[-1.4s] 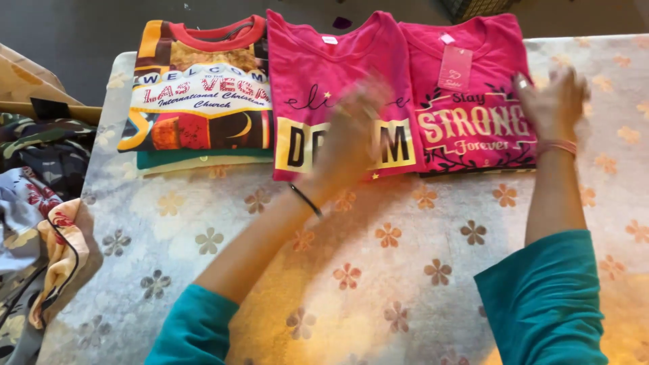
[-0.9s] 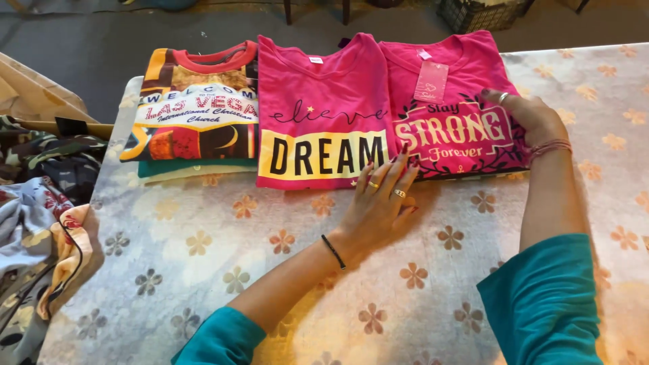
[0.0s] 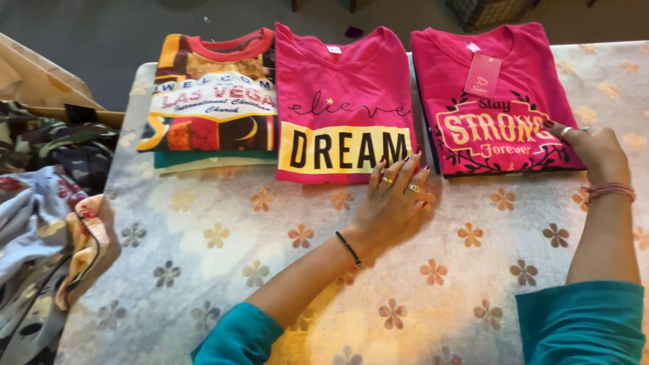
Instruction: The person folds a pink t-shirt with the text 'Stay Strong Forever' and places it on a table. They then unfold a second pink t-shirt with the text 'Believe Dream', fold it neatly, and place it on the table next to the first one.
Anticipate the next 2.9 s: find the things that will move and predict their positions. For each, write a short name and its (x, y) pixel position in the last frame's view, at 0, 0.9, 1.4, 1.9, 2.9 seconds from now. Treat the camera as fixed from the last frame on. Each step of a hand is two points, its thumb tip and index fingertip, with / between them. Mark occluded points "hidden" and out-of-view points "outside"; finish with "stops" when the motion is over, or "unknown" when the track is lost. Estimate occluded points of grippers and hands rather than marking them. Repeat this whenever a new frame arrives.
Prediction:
pink 'Stay Strong Forever' t-shirt: (492, 103) (517, 92) stops
pink 'Believe Dream' t-shirt: (344, 105) (375, 92) (388, 93) (389, 92) (388, 101)
left hand: (422, 205)/(422, 170) (410, 208)/(416, 184) (402, 203)/(399, 169) (362, 165)/(351, 126) (405, 196)/(377, 137)
right hand: (553, 127)/(565, 140) (407, 74)/(410, 69) (425, 76)/(434, 81) (432, 97)/(464, 84) (410, 92)/(425, 66)

